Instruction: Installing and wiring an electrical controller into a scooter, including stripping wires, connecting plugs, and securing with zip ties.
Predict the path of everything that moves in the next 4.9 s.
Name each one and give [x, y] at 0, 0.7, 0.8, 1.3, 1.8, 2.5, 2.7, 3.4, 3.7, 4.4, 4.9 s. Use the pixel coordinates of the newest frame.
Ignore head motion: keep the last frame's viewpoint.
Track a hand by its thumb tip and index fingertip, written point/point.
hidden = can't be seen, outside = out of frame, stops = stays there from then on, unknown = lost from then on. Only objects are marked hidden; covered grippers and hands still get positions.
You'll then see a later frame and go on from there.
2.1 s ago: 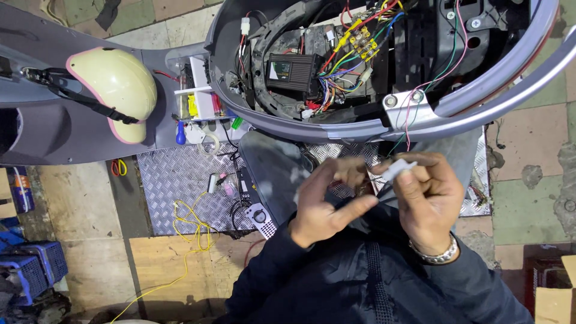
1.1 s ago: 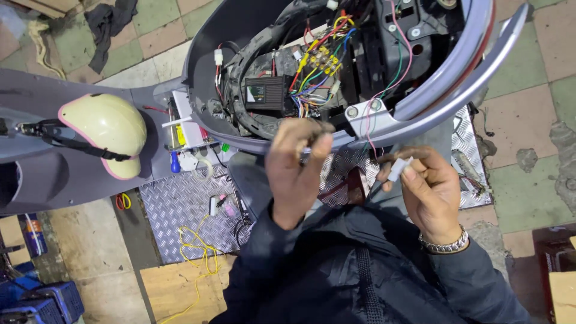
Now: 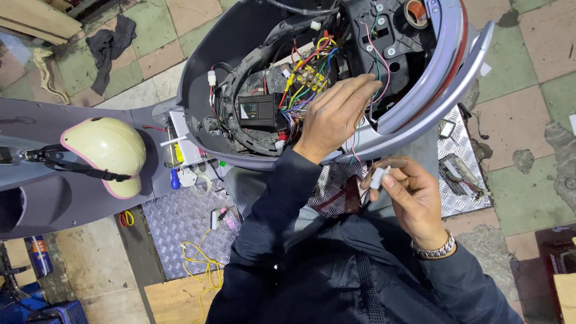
white plastic connector: [379, 177] [426, 99] [422, 65] outside [445, 49] [483, 124] [516, 91] [345, 161] [334, 162] [339, 175] hidden
thin pink wire: [385, 88] [385, 88] [385, 88] [400, 81] [528, 82] [412, 156] [403, 151] [291, 171] [280, 174] [286, 173] [326, 115]
thin green wire: [377, 72] [377, 72] [377, 72] [384, 83] [454, 104] [394, 162] [372, 177] hidden hidden hidden hidden
left hand: [370, 96]/[380, 82] [326, 107]/[322, 89] [318, 114]/[315, 98] [297, 132]/[295, 123] [296, 127]/[297, 121] [394, 104]/[385, 105] [366, 156]/[368, 148] [273, 169]/[290, 167] [294, 177]/[293, 163] [310, 165]/[310, 162] [324, 177]/[314, 162]
right hand: [386, 180]/[378, 165] [418, 120]/[430, 87] [414, 89]/[425, 60] [420, 13]/[422, 18] [545, 160]/[563, 131] [481, 137]/[481, 134] [509, 103]/[499, 98] [350, 171]/[348, 168] [337, 172]/[334, 172] [340, 189]/[342, 183] unknown

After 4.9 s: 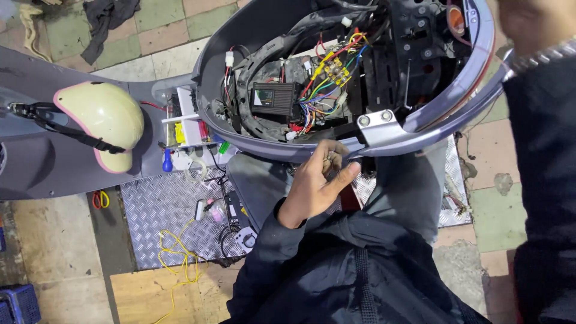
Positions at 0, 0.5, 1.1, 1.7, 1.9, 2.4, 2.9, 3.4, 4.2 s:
white plastic connector: hidden hidden [375, 155] [377, 157] [376, 158] [371, 162] [365, 159] [361, 152] [362, 161]
thin pink wire: [379, 101] [432, 41] stops
thin green wire: hidden hidden [354, 172] [349, 171] [349, 171] [347, 172] [341, 167] [353, 178] [352, 175]
left hand: [357, 169]/[344, 154] [346, 156]/[346, 171] [348, 170]/[337, 168] [344, 176]/[343, 172] [343, 175]/[342, 175] [342, 175]/[339, 176] [333, 172]/[332, 167] [351, 179]/[345, 176] [346, 174]/[341, 172]

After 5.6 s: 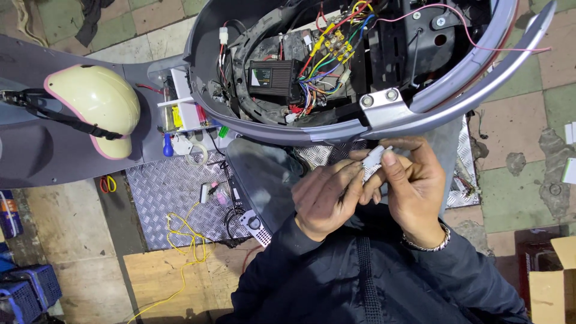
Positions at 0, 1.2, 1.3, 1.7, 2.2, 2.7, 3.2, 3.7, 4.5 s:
white plastic connector: [374, 157] [557, 186] [568, 216] [542, 214] [512, 212] [484, 210] [471, 156] [438, 147] [429, 149]
thin pink wire: [463, 22] hidden hidden [343, 165] [485, 175] [474, 173] [421, 187] [420, 184] [419, 234]
thin green wire: [363, 167] hidden hidden [473, 144] [475, 143] [481, 147] [443, 151] [409, 155] [416, 162]
left hand: [363, 168]/[360, 167] [535, 139]/[547, 112] [531, 159]/[539, 141] [478, 176]/[482, 167] [464, 178]/[472, 168] [452, 177]/[459, 167] [423, 163]/[422, 152] [423, 175]/[425, 169] [428, 171]/[421, 168]
right hand: [391, 152]/[389, 139] [529, 181]/[557, 171] [535, 185]/[571, 177] [487, 168]/[504, 163] [477, 164]/[487, 155] [465, 168]/[473, 159] [488, 151]/[459, 129] [458, 128]/[443, 122] [446, 125]/[432, 143]

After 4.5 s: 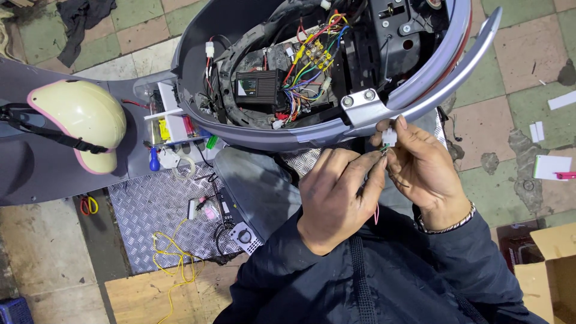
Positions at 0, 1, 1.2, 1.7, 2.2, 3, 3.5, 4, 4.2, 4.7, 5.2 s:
white plastic connector: [389, 137] [388, 139] [388, 140] [390, 142] [393, 151] [389, 171] [357, 176] hidden hidden hidden hidden
thin pink wire: [376, 214] [367, 203] [365, 206] [356, 178] [361, 178] [336, 146] [325, 158] [304, 143] [285, 155] [359, 144] [259, 223]
thin green wire: [380, 151] [358, 145] [358, 146] [357, 146] [359, 149] [353, 147] [328, 149] [329, 154] [302, 140] [323, 158] hidden
left hand: [384, 156]/[376, 154] [376, 153]/[371, 151] [370, 154]/[370, 151] [376, 155]/[373, 149] [378, 162]/[374, 156] [364, 167]/[370, 164] [350, 162]/[351, 162] [324, 172]/[328, 170] [297, 215]/[303, 207] [301, 223]/[301, 227] [247, 268]/[250, 263]
right hand: [400, 112]/[390, 131] [409, 126]/[395, 124] [410, 129]/[397, 123] [402, 132]/[394, 125] [400, 149]/[403, 139] [376, 173]/[392, 167] [351, 182]/[353, 175] [340, 203]/[337, 190] [347, 190]/[343, 179] [306, 225]/[291, 214] [259, 254]/[262, 255]

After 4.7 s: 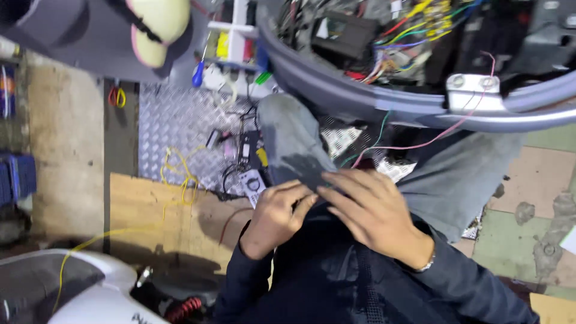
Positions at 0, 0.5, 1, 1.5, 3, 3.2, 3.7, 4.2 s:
thin pink wire: [423, 144] [276, 180] [248, 194] [260, 170] [76, 220] [74, 207] [86, 188] [96, 173]
thin green wire: [374, 142] hidden hidden hidden [75, 210] [82, 198] [94, 176] [102, 159]
scissors with red and yellow handles: [117, 94] [117, 94] [117, 94] [117, 94] [117, 94] [117, 94] [177, 147] [161, 184]
left hand: [318, 196]/[314, 200] [246, 219]/[251, 215] [240, 205]/[240, 203] [265, 177]/[266, 180] [68, 235]/[73, 235] [70, 218]/[75, 219] [90, 179]/[95, 178] [88, 180]/[92, 181]
right hand: [328, 203]/[317, 186] [263, 210]/[265, 211] [257, 189]/[266, 194] [253, 168]/[258, 169] [88, 186]/[94, 179] [131, 162]/[133, 161] [176, 156]/[180, 151] [165, 187]/[160, 188]

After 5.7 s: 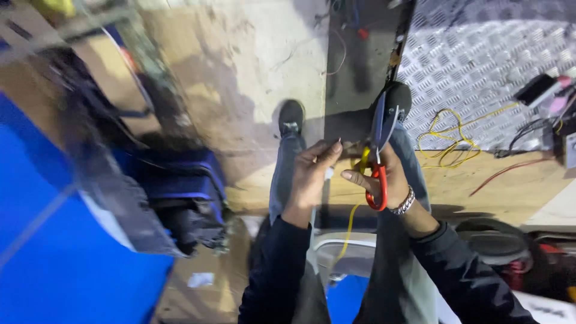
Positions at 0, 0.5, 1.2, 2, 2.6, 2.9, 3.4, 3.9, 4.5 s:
white plastic connector: [329, 173] [527, 290] hidden hidden hidden hidden hidden hidden outside
thin pink wire: [341, 56] [522, 176] outside outside outside outside outside outside outside
scissors with red and yellow handles: [377, 155] [504, 243] outside outside outside outside outside outside outside
left hand: [342, 145]/[341, 149] [562, 258]/[547, 252] outside outside outside outside outside outside outside
right hand: [345, 175]/[359, 139] [501, 263]/[536, 239] outside outside outside outside outside outside outside

